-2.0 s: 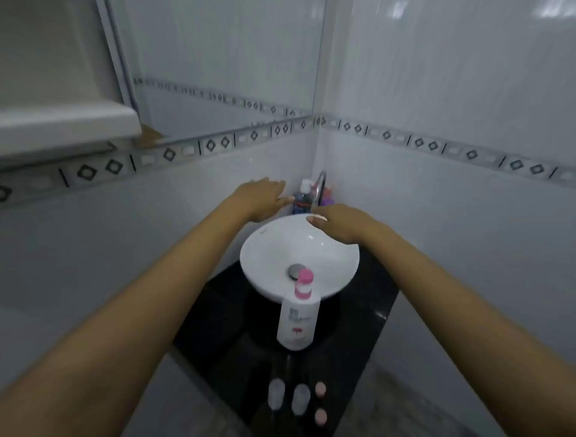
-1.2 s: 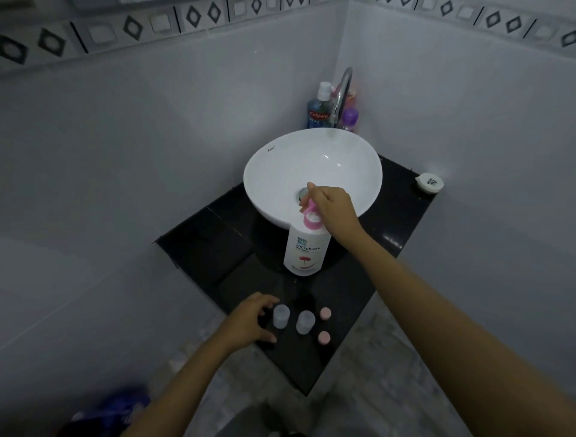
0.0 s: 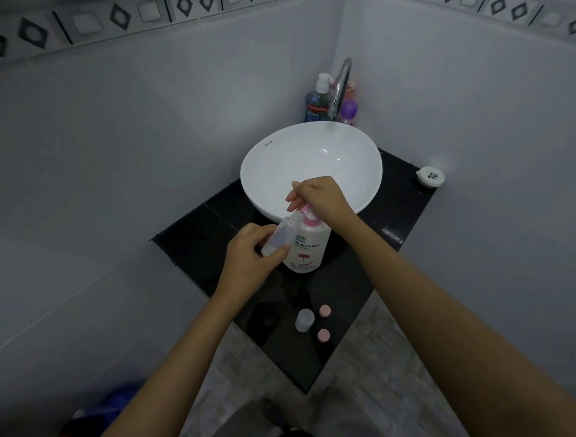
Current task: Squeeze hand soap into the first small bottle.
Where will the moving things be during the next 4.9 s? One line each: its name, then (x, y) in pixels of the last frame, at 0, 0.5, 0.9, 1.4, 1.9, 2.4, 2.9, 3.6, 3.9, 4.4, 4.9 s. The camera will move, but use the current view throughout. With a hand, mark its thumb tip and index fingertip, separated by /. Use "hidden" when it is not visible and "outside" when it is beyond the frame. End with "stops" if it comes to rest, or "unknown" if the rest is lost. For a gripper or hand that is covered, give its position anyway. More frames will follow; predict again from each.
small clear plastic bottle: (281, 236) (284, 229) (285, 228) (279, 229) (281, 225) (279, 221) (279, 221) (277, 219) (278, 223) (276, 220) (279, 218)
left hand: (288, 243)/(284, 224) (292, 232)/(287, 214) (295, 233)/(287, 211) (289, 232)/(282, 213) (289, 230)/(280, 206) (287, 229)/(280, 206) (286, 229)/(278, 204) (285, 228)/(278, 205) (285, 232)/(278, 209) (284, 229)/(278, 205) (286, 227)/(279, 202)
right hand: (294, 182)/(289, 202) (295, 180)/(287, 201) (299, 177)/(287, 201) (304, 185)/(289, 198) (299, 180)/(285, 194) (299, 177)/(286, 199) (304, 182)/(290, 199) (300, 179)/(288, 197) (302, 186)/(288, 206) (309, 183)/(292, 199) (306, 181)/(293, 196)

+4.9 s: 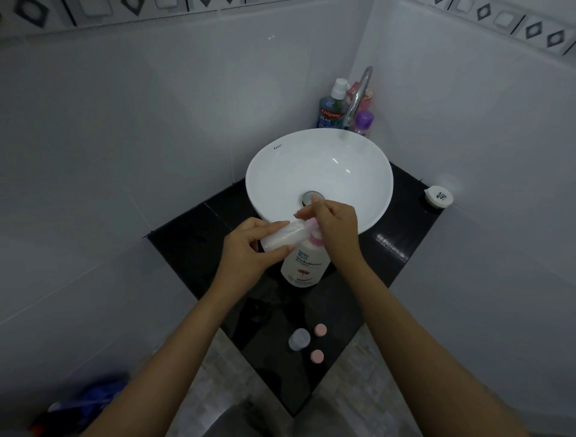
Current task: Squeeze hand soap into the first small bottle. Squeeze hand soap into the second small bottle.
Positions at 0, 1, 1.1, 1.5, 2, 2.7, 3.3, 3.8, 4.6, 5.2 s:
small clear plastic bottle: (284, 236) (283, 236) (283, 235) (282, 239) (280, 239) (281, 237) (282, 236) (287, 239) (274, 318) (275, 327)
left hand: (291, 246)/(287, 218) (290, 245)/(287, 219) (290, 244)/(286, 218) (289, 247)/(285, 221) (289, 246)/(286, 221) (290, 246)/(286, 221) (293, 246)/(288, 223) (297, 247)/(290, 231) (278, 329)/(278, 312) (296, 352)/(298, 310)
right hand: (317, 198)/(301, 212) (319, 196)/(301, 210) (321, 196)/(301, 211) (317, 198)/(299, 211) (316, 204)/(297, 217) (316, 202)/(296, 214) (314, 200)/(305, 203) (325, 200)/(313, 204) (322, 199)/(306, 215) (321, 199)/(305, 217)

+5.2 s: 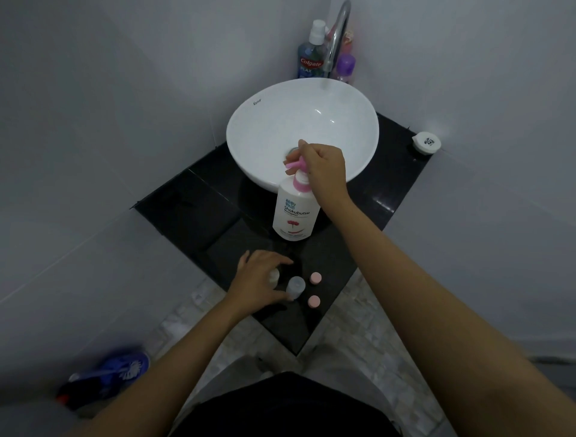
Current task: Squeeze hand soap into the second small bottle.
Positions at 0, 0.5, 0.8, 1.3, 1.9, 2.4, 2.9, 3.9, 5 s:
small clear plastic bottle: (295, 288) (296, 278) (274, 220) (268, 185) (266, 179) (266, 181) (267, 181) (266, 175) (267, 176)
left hand: (293, 298)/(291, 260) (303, 284)/(300, 266) (284, 226)/(280, 205) (282, 187)/(274, 168) (282, 180)/(274, 157) (282, 187)/(275, 161) (281, 187)/(276, 162) (283, 181)/(278, 152) (285, 181)/(280, 153)
right hand: (303, 144)/(289, 163) (302, 143)/(288, 163) (292, 141)/(284, 157) (291, 142)/(281, 159) (291, 137)/(280, 157) (296, 145)/(281, 164) (295, 147)/(280, 168) (300, 141)/(284, 162) (301, 138)/(283, 156)

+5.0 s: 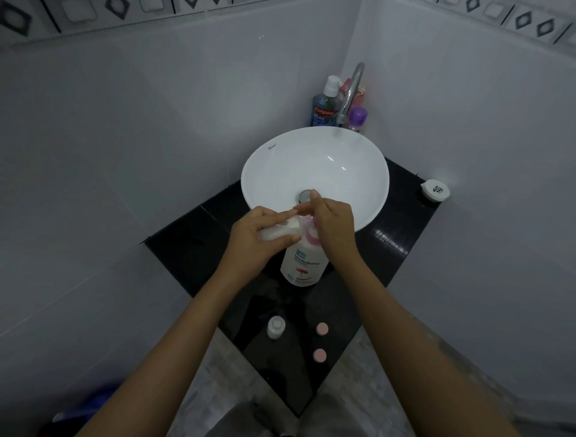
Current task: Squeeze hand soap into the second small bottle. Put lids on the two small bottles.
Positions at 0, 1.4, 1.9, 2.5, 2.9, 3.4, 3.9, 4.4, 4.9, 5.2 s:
small clear plastic bottle: (281, 230) (278, 235) (280, 236) (276, 228) (273, 229) (274, 230) (269, 226) (266, 274) (267, 306) (270, 315)
left hand: (298, 236)/(294, 208) (294, 240)/(289, 220) (295, 241)/(291, 220) (287, 233)/(286, 215) (284, 235)/(282, 215) (285, 235)/(284, 216) (274, 228)/(272, 208) (274, 276)/(275, 256) (274, 310)/(275, 288) (276, 319)/(278, 297)
right hand: (315, 192)/(296, 208) (309, 201)/(291, 218) (313, 203)/(293, 218) (315, 193)/(301, 204) (313, 194)/(300, 204) (314, 194)/(300, 205) (317, 191)/(307, 196) (348, 213)/(339, 213) (352, 284)/(343, 285) (320, 316)/(327, 316)

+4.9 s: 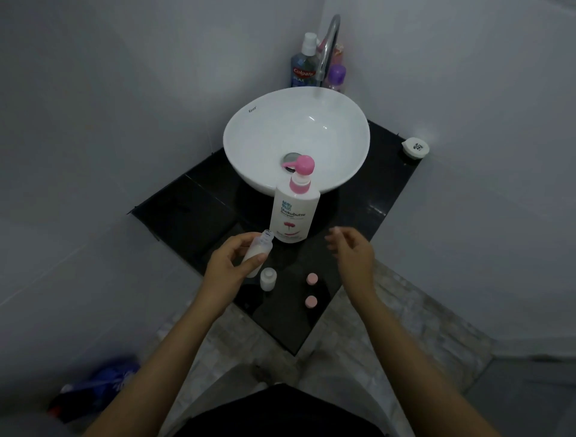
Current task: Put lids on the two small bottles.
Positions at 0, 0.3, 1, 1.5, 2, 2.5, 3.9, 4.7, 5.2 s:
small clear plastic bottle: (257, 251) (261, 259) (268, 261) (276, 273) (275, 280) (279, 282) (281, 275) (289, 283) (292, 286)
small pink bottle cap: (312, 279) (312, 279) (313, 261) (304, 257) (301, 265) (304, 266) (304, 256) (296, 273) (296, 272)
left hand: (264, 254)/(264, 235) (267, 263)/(267, 243) (274, 265)/(274, 244) (283, 273)/(287, 251) (287, 276)/(292, 256) (291, 277)/(296, 256) (295, 274)/(293, 250) (261, 282)/(261, 266) (269, 286)/(263, 260)
right hand: (337, 229)/(329, 231) (310, 266)/(317, 266) (312, 257)/(312, 256) (306, 260)/(299, 244) (301, 258)/(296, 250) (302, 260)/(304, 266) (303, 252)/(301, 253) (293, 275)/(293, 265) (301, 283)/(305, 257)

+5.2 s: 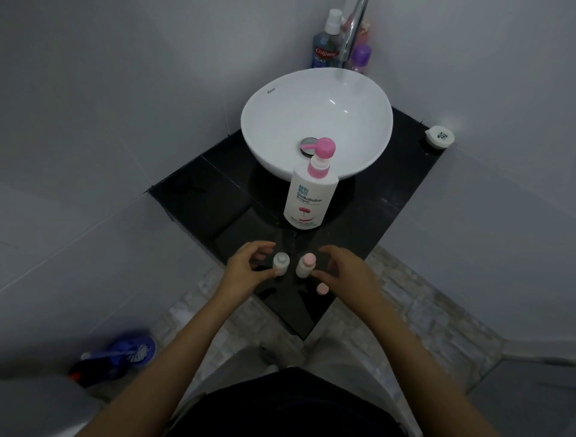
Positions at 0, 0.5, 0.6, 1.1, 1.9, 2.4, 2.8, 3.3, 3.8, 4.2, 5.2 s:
small clear plastic bottle: (280, 264) (280, 262) (278, 260) (265, 258) (291, 267) (296, 267) (294, 266) (292, 266) (290, 269) (291, 272) (283, 260)
small pink bottle cap: (322, 288) (322, 288) (323, 287) (325, 283) (320, 252) (326, 255) (323, 258) (323, 258) (321, 257) (319, 259) (286, 251)
left hand: (281, 271)/(276, 245) (284, 272)/(283, 253) (283, 268)/(280, 249) (269, 260)/(266, 240) (302, 268)/(304, 247) (308, 267)/(309, 247) (309, 266)/(309, 247) (306, 266)/(308, 249) (305, 266)/(306, 249) (305, 271)/(306, 251) (289, 269)/(289, 250)
right hand: (314, 270)/(319, 244) (318, 283)/(326, 265) (314, 285)/(322, 268) (323, 280)/(325, 281) (322, 257)/(311, 236) (323, 253)/(322, 243) (321, 244)/(323, 254) (322, 249)/(319, 244) (321, 254)/(317, 249) (317, 253)/(311, 254) (352, 230)/(344, 232)

